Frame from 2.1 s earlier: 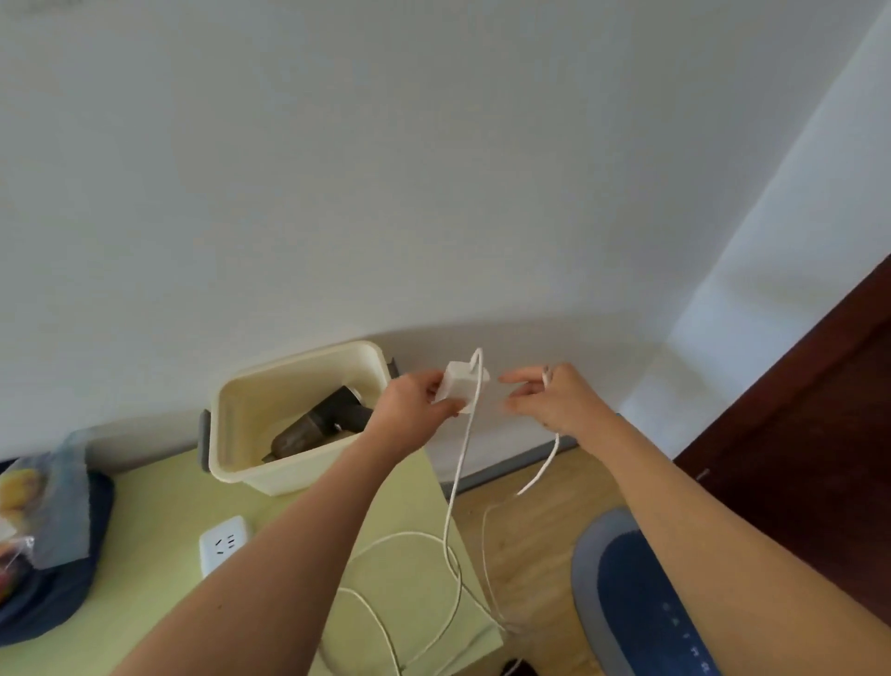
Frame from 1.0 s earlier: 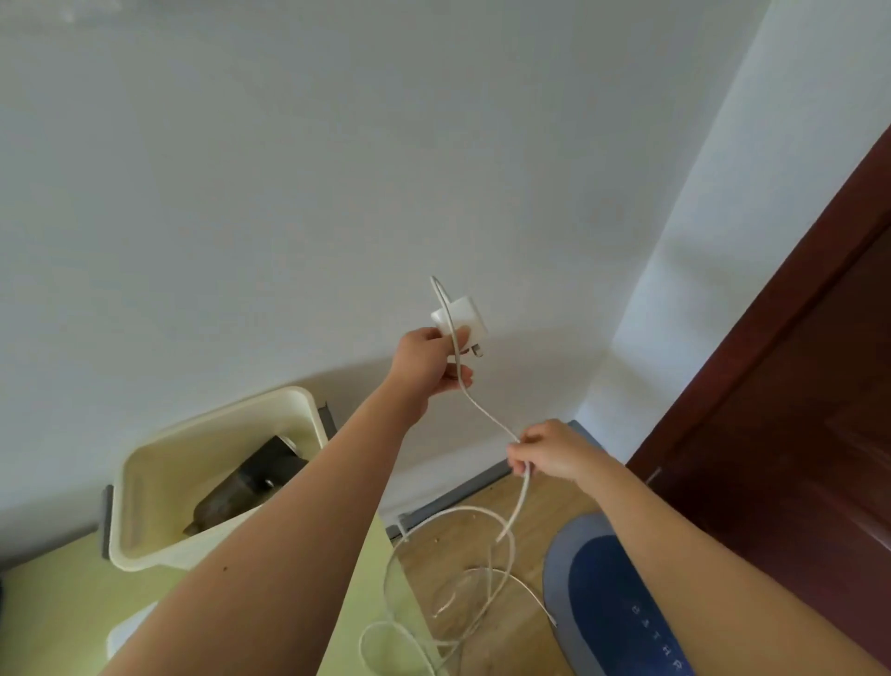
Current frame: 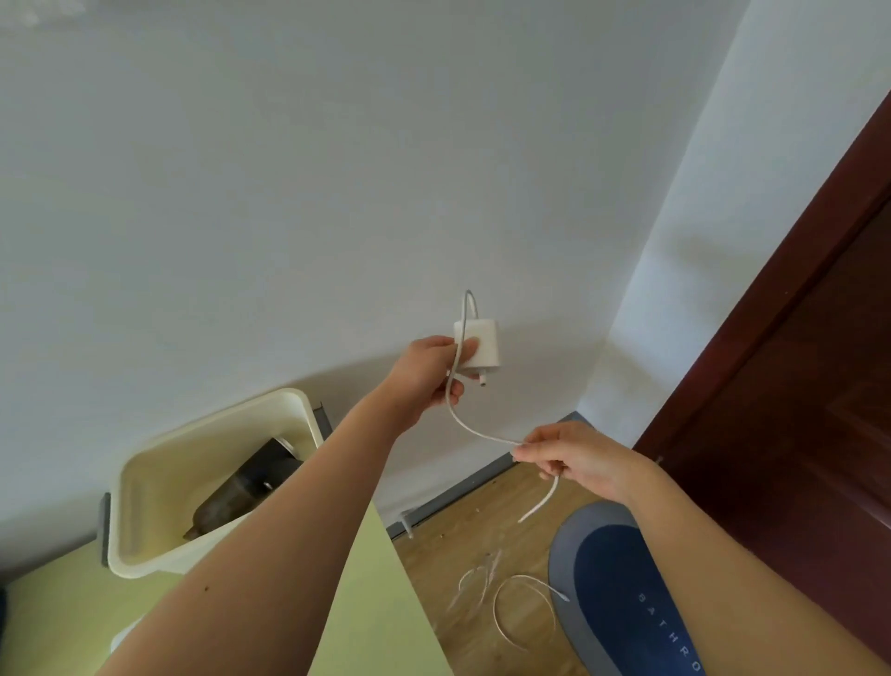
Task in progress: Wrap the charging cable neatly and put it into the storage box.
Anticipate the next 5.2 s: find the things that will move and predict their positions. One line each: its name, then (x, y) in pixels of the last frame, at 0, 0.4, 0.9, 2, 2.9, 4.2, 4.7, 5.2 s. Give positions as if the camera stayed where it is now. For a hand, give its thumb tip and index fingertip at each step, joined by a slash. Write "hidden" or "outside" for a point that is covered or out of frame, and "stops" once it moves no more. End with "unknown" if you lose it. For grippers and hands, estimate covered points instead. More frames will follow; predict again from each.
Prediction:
white charger with cable: (476, 344) (501, 394) (488, 424) (514, 465) (500, 383) (503, 362) (471, 365) (484, 347)
left hand: (472, 343)/(475, 355) (491, 389)/(501, 397) (487, 422)/(463, 417) (507, 454)/(512, 468) (489, 375)/(491, 397) (493, 353)/(502, 373) (461, 355)/(484, 368) (476, 341)/(499, 351)
right hand: (513, 453)/(520, 464) (537, 416)/(549, 435) (533, 384)/(530, 400) (538, 466)/(543, 456) (497, 463)/(486, 475) (521, 448)/(516, 446) (551, 431)/(546, 438) (565, 394)/(558, 383)

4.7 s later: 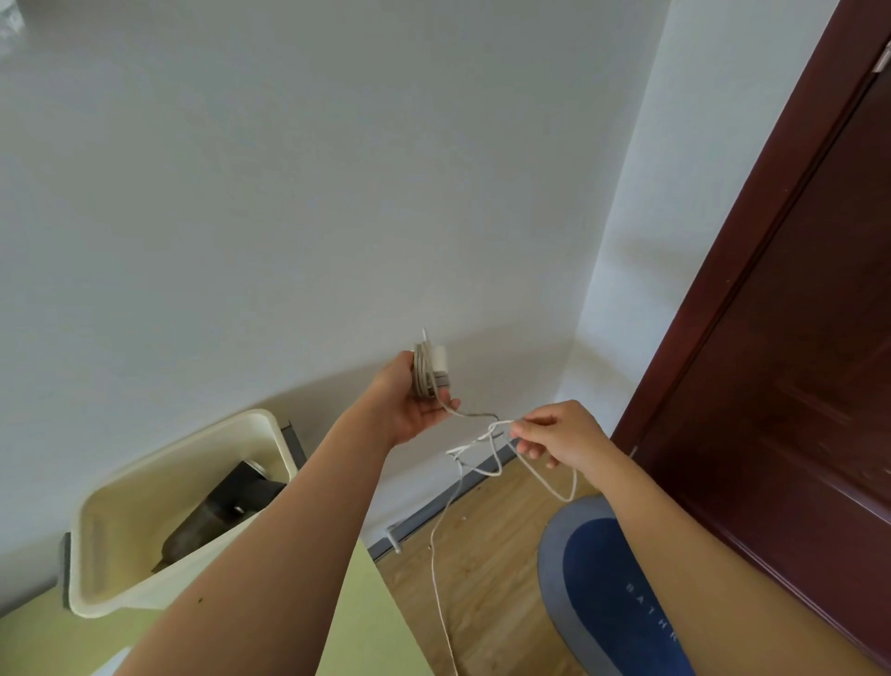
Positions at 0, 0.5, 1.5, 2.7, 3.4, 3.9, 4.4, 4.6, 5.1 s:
white charger with cable: (432, 371) (442, 352) (430, 386) (453, 373) (454, 386) (455, 382) (480, 372) (484, 366) (439, 356)
left hand: (421, 361)/(443, 372) (434, 347)/(456, 355) (417, 369)/(436, 384) (432, 360)/(458, 382) (436, 368)/(457, 393) (438, 365)/(459, 389) (464, 350)/(484, 378) (468, 341)/(485, 372) (423, 336)/(443, 362)
right hand: (513, 428)/(509, 435) (524, 391)/(518, 381) (506, 416)/(500, 421) (575, 431)/(595, 461) (575, 419)/(572, 429) (534, 424)/(537, 439) (564, 459)/(550, 442) (543, 460)/(525, 449) (508, 458)/(502, 459)

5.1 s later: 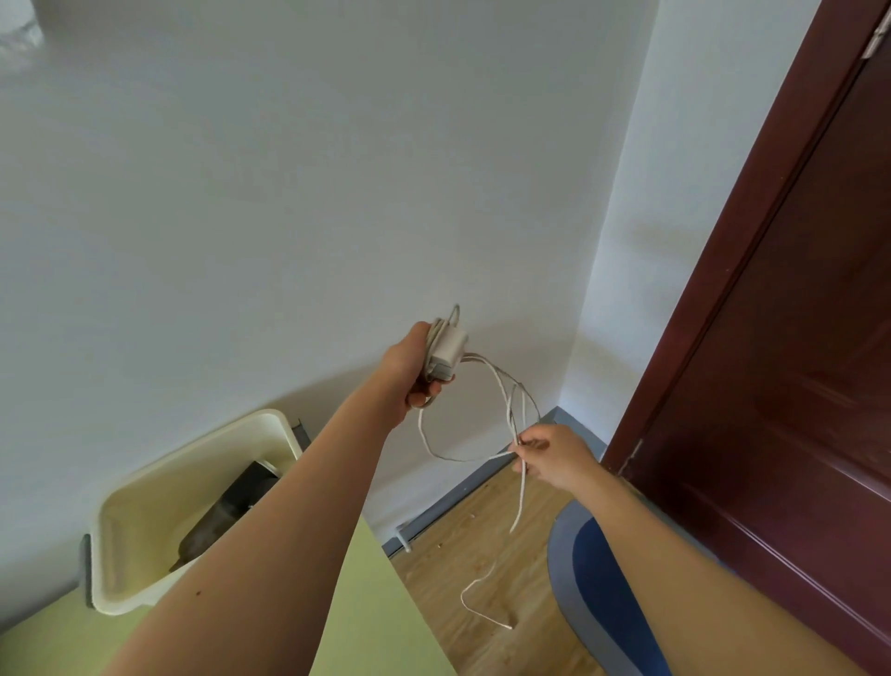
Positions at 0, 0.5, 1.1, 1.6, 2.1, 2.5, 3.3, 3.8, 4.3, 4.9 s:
white charger with cable: (445, 350) (422, 356) (454, 362) (462, 368) (487, 382) (502, 371) (470, 354) (465, 377) (481, 386) (469, 362)
left hand: (430, 330)/(450, 355) (400, 338)/(420, 360) (438, 338)/(450, 368) (444, 344)/(461, 371) (472, 350)/(474, 387) (487, 346)/(505, 375) (462, 338)/(487, 363) (448, 357)/(464, 388) (469, 372)/(500, 397) (463, 357)/(488, 377)
right hand: (516, 449)/(511, 451) (580, 430)/(577, 434) (561, 400)/(567, 378) (514, 416)/(518, 410) (526, 391)/(523, 401) (532, 385)/(535, 399) (530, 415)/(522, 414) (523, 405)/(523, 430) (538, 313)/(531, 318) (512, 473)/(505, 464)

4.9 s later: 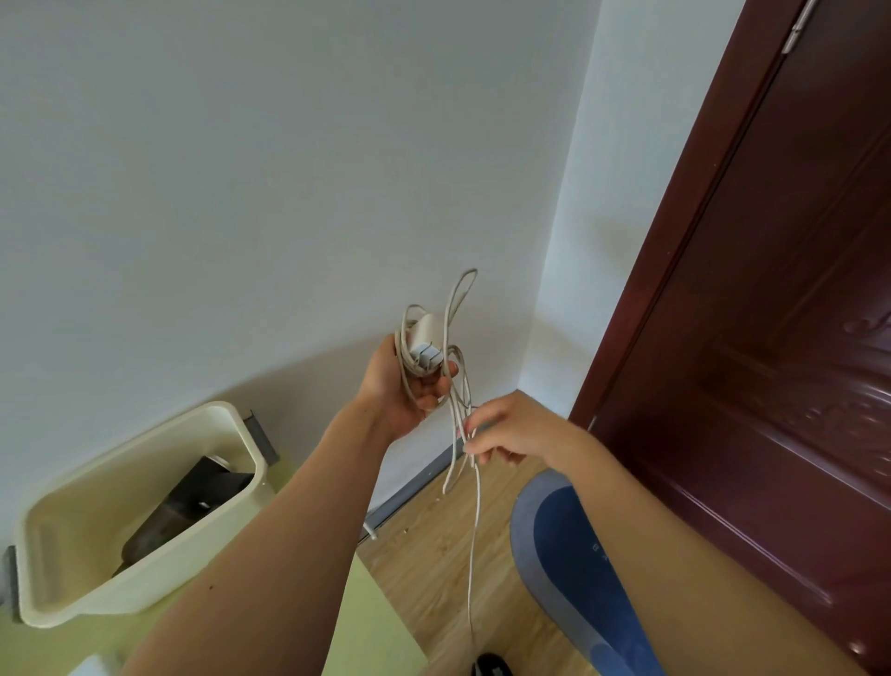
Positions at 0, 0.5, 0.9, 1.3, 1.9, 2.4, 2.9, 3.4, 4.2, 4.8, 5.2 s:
white charger with cable: (425, 344) (419, 353) (402, 361) (426, 351) (394, 375) (404, 396) (441, 396) (456, 414) (450, 350) (403, 342) (396, 326)
left hand: (418, 339)/(444, 359) (401, 348)/(433, 364) (383, 355)/(415, 372) (410, 341)/(438, 360) (375, 362)/(403, 386) (386, 376)/(401, 411) (428, 374)/(439, 406) (452, 383)/(451, 421) (432, 329)/(448, 355) (381, 329)/(410, 349) (371, 307)/(395, 331)
right hand: (470, 451)/(463, 443) (504, 309)/(494, 322) (596, 264)/(620, 245) (475, 421)/(474, 421) (494, 418)/(504, 432) (622, 379)/(621, 397) (557, 453)/(550, 454) (469, 461)/(454, 438) (435, 431)/(430, 418) (534, 429)/(524, 429) (663, 501)/(663, 512)

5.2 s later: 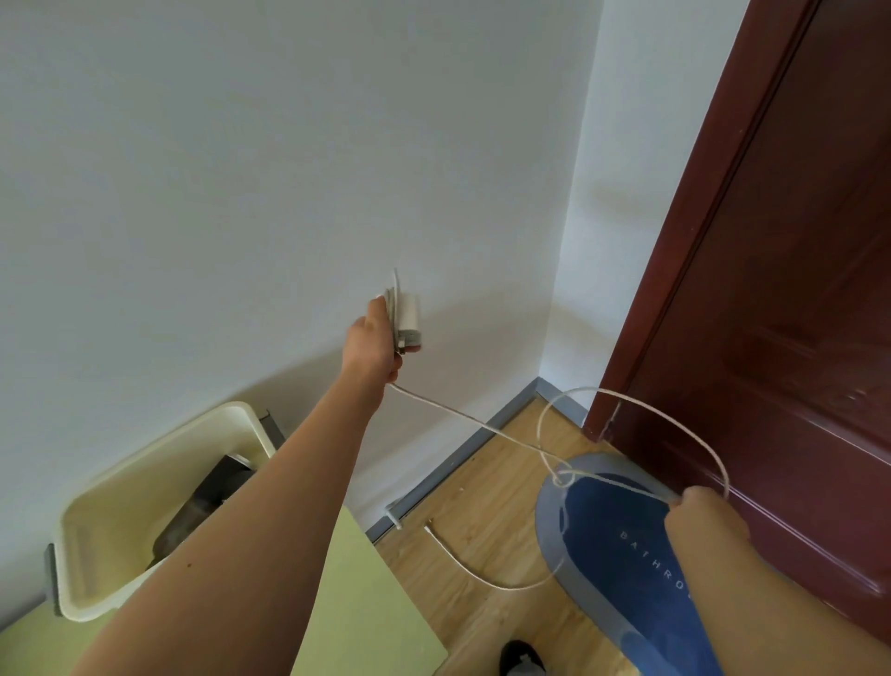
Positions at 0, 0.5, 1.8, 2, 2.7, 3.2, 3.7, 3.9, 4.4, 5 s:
white charger with cable: (404, 321) (467, 339) (471, 415) (463, 382) (472, 364) (458, 363) (451, 334) (445, 330) (432, 323) (436, 333)
left hand: (375, 304)/(401, 326) (442, 323)/(468, 347) (487, 396)/(461, 405) (460, 356)/(441, 381) (459, 340)/(492, 368) (453, 335)/(482, 387) (449, 313)/(483, 347) (442, 309)/(472, 342) (428, 311)/(456, 331) (429, 323)/(453, 342)
right hand: (690, 493)/(691, 503) (568, 482)/(566, 491) (504, 388)/(514, 384) (497, 363)/(497, 383) (464, 424)/(475, 437) (503, 406)/(502, 409) (500, 388)/(501, 361) (568, 358)/(573, 337) (479, 401)/(474, 399) (485, 382)/(496, 390)

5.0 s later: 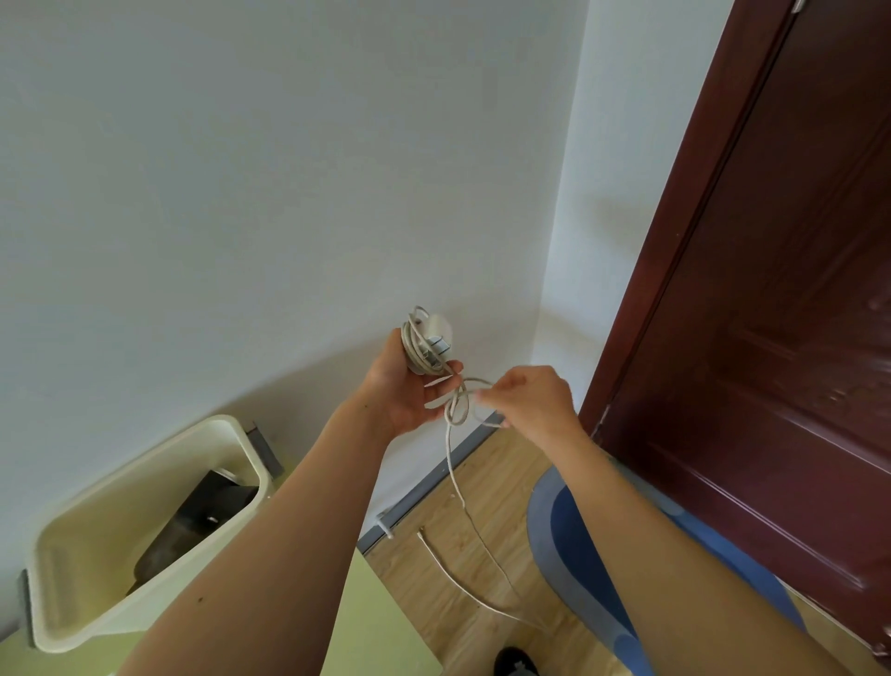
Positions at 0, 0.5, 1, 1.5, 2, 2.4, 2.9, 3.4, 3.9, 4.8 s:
white charger with cable: (427, 343) (439, 356) (428, 343) (450, 357) (439, 339) (442, 348) (439, 345) (437, 348) (450, 355) (432, 357)
left hand: (420, 332)/(445, 352) (435, 338)/(455, 373) (425, 326)/(449, 358) (441, 334)/(470, 374) (436, 322)/(457, 357) (441, 331)/(458, 366) (444, 334)/(455, 364) (436, 337)/(447, 366) (448, 341)/(460, 374) (428, 343)/(443, 374)
right hand: (477, 392)/(488, 399) (480, 397)/(478, 399) (518, 385)/(514, 386) (497, 397)/(471, 381) (535, 371)/(535, 376) (505, 407)/(473, 360) (487, 385)/(487, 404) (622, 387)/(617, 391) (486, 410)/(486, 413) (474, 410)/(476, 415)

